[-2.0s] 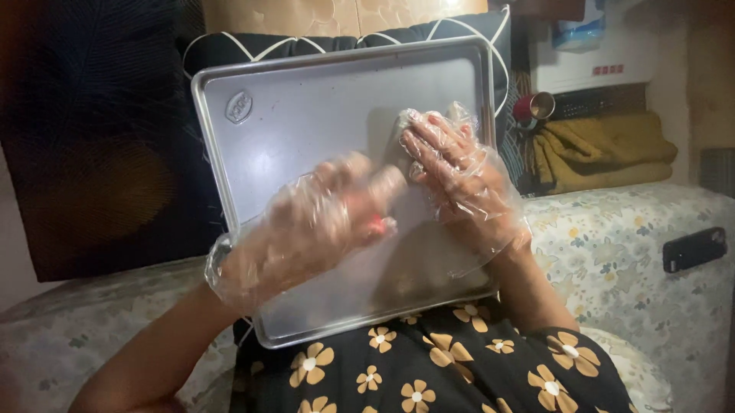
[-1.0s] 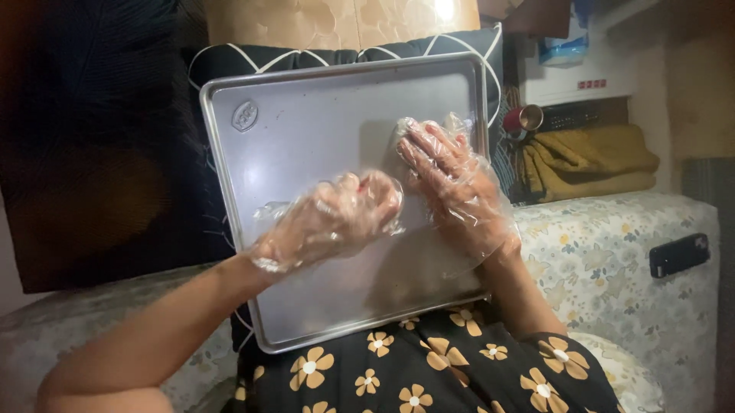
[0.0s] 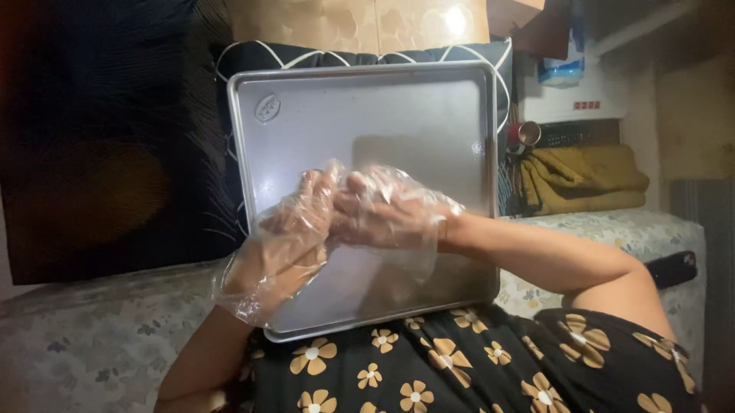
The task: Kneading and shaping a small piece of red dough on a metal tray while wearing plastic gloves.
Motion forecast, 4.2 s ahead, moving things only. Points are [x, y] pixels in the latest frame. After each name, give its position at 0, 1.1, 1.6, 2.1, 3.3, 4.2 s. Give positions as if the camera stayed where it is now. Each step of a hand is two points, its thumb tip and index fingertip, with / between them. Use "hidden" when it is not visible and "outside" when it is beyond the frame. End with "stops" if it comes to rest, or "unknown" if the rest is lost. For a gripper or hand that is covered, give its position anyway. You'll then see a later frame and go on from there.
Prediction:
red dough: hidden [399, 196] hidden hidden [378, 221] [408, 205]
left hand: [315, 218]/[326, 187] [374, 212]/[387, 208] [289, 214]/[311, 175] [395, 237]/[392, 231] [354, 224]/[339, 151] [379, 214]/[396, 198]
right hand: [344, 240]/[316, 220] [422, 187]/[411, 159] [344, 212]/[327, 208] [432, 164]/[420, 139] [371, 204]/[351, 186] [432, 190]/[409, 158]

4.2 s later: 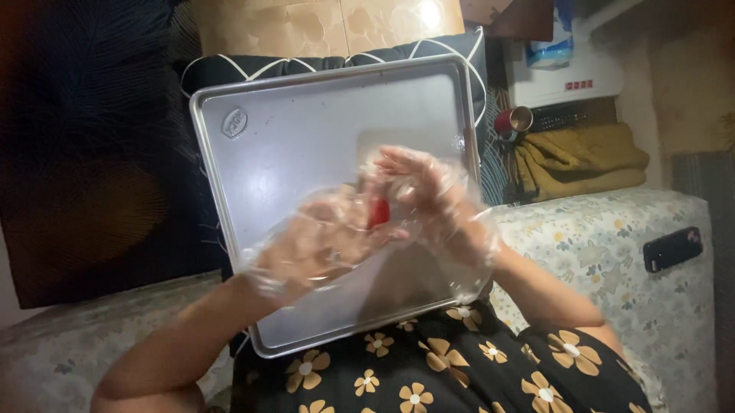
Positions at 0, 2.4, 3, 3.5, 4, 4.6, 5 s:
red dough: [377, 212] [359, 229] [357, 223] [355, 214] hidden hidden hidden
left hand: [349, 223]/[363, 206] [322, 222]/[314, 210] [313, 216]/[289, 175] [296, 252]/[311, 252] [375, 223]/[395, 218] [321, 249]/[327, 231] [337, 223]/[349, 209]
right hand: [394, 197]/[373, 165] [360, 205]/[335, 207] [323, 198]/[312, 191] [417, 128]/[376, 133] [427, 135]/[395, 133] [317, 255]/[304, 229] [334, 223]/[330, 201]

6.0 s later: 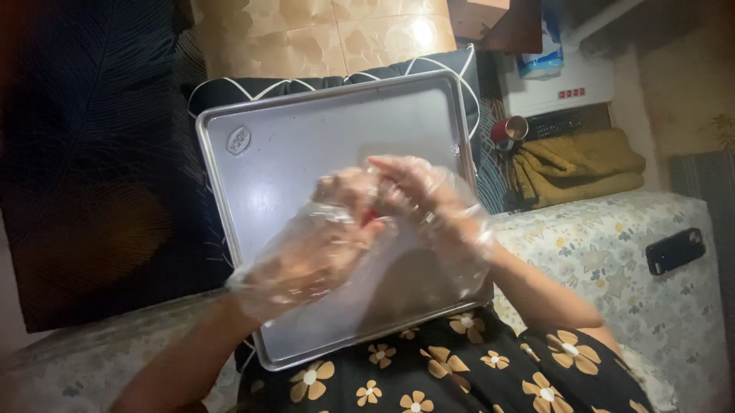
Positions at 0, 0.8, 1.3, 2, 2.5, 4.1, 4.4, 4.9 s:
red dough: [369, 217] [362, 233] hidden hidden [370, 232] [337, 240] [337, 240] [356, 238]
left hand: [362, 213]/[373, 223] [313, 207]/[302, 185] [319, 217]/[303, 188] [315, 210]/[300, 179] [314, 204]/[300, 180] [394, 232]/[401, 210] [388, 243]/[392, 228] [292, 215]/[296, 222]
right hand: [388, 194]/[368, 163] [351, 240]/[335, 216] [313, 250]/[296, 236] [326, 248]/[309, 237] [364, 268]/[343, 201] [456, 130]/[413, 78] [384, 176]/[362, 111] [319, 266]/[326, 260]

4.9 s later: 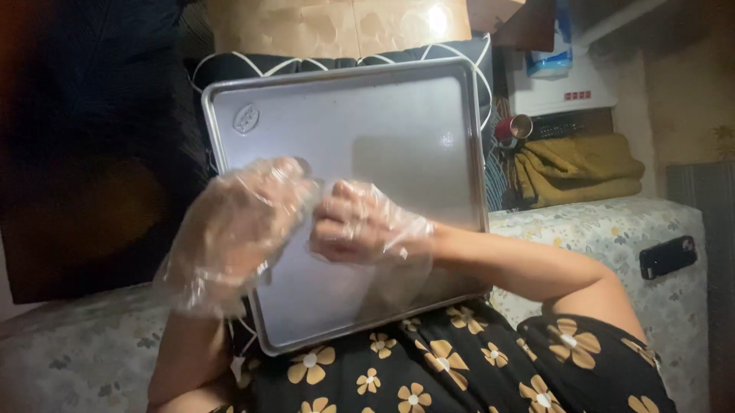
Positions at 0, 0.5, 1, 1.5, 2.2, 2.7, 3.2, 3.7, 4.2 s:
red dough: [356, 218] [378, 216] [352, 203] hidden hidden [373, 212] [349, 227] [355, 223] [360, 218]
left hand: [292, 191]/[295, 199] [294, 166]/[279, 167] [301, 173]/[279, 163] [306, 172]/[281, 164] [305, 178]/[283, 165] [298, 176]/[279, 170] [293, 167]/[279, 165] [301, 173]/[279, 164] [299, 177]/[280, 165]
right hand: [317, 244]/[324, 239] [358, 208]/[347, 192] [354, 197]/[326, 155] [322, 231]/[333, 223] [325, 239]/[317, 231] [377, 216]/[360, 178] [333, 236]/[322, 209] [322, 268]/[298, 230] [360, 236]/[340, 189]

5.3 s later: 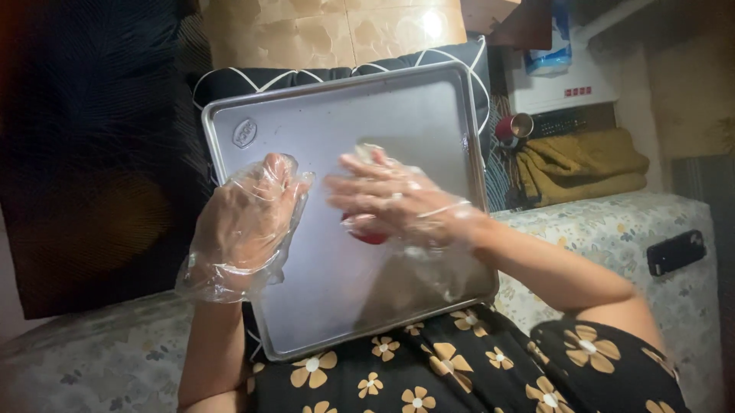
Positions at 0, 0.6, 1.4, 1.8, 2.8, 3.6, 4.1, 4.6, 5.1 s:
red dough: [367, 228] hidden hidden hidden hidden hidden [392, 215] [367, 222] hidden
left hand: [300, 189]/[280, 183] [298, 188]/[277, 181] [298, 189]/[278, 181] [301, 188]/[280, 181] [396, 216]/[384, 214] [422, 224]/[386, 212] [348, 213]/[380, 202] [376, 259]/[340, 180] [331, 227]/[318, 221]
right hand: [352, 232]/[328, 208] [338, 255]/[313, 222] [328, 240]/[323, 227] [363, 254]/[339, 220] [425, 202]/[406, 173] [426, 196]/[407, 172] [429, 189]/[407, 170] [424, 225]/[377, 186] [318, 255]/[328, 235]

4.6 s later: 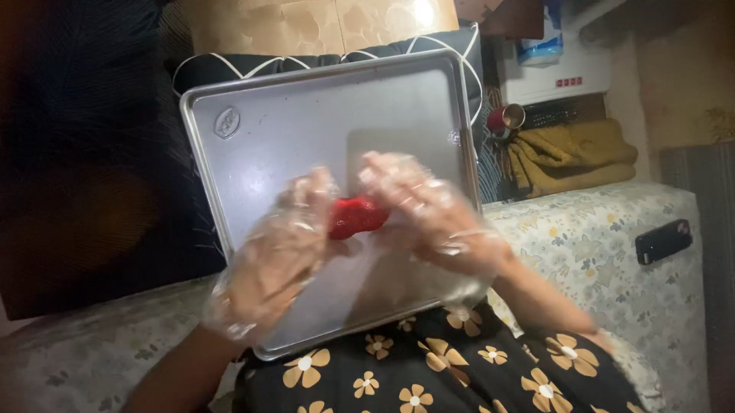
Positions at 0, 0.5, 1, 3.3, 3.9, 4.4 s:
red dough: [357, 216] hidden hidden [378, 203] [378, 203] hidden
metal tray: [345, 201] [345, 201] [345, 201] [360, 180] [366, 202] [363, 205]
dark cushion with white lines: [338, 179] [338, 179] [338, 179] [346, 173] [351, 207] [351, 207]
left hand: [366, 253]/[328, 173] [320, 222]/[306, 215] [319, 226]/[297, 205] [240, 237]/[217, 210] [203, 240]/[171, 216] [291, 176]/[271, 144]
right hand: [415, 219]/[366, 179] [306, 251]/[316, 230] [354, 226]/[334, 188] [493, 211]/[489, 204] [521, 184]/[509, 176] [356, 190]/[366, 195]

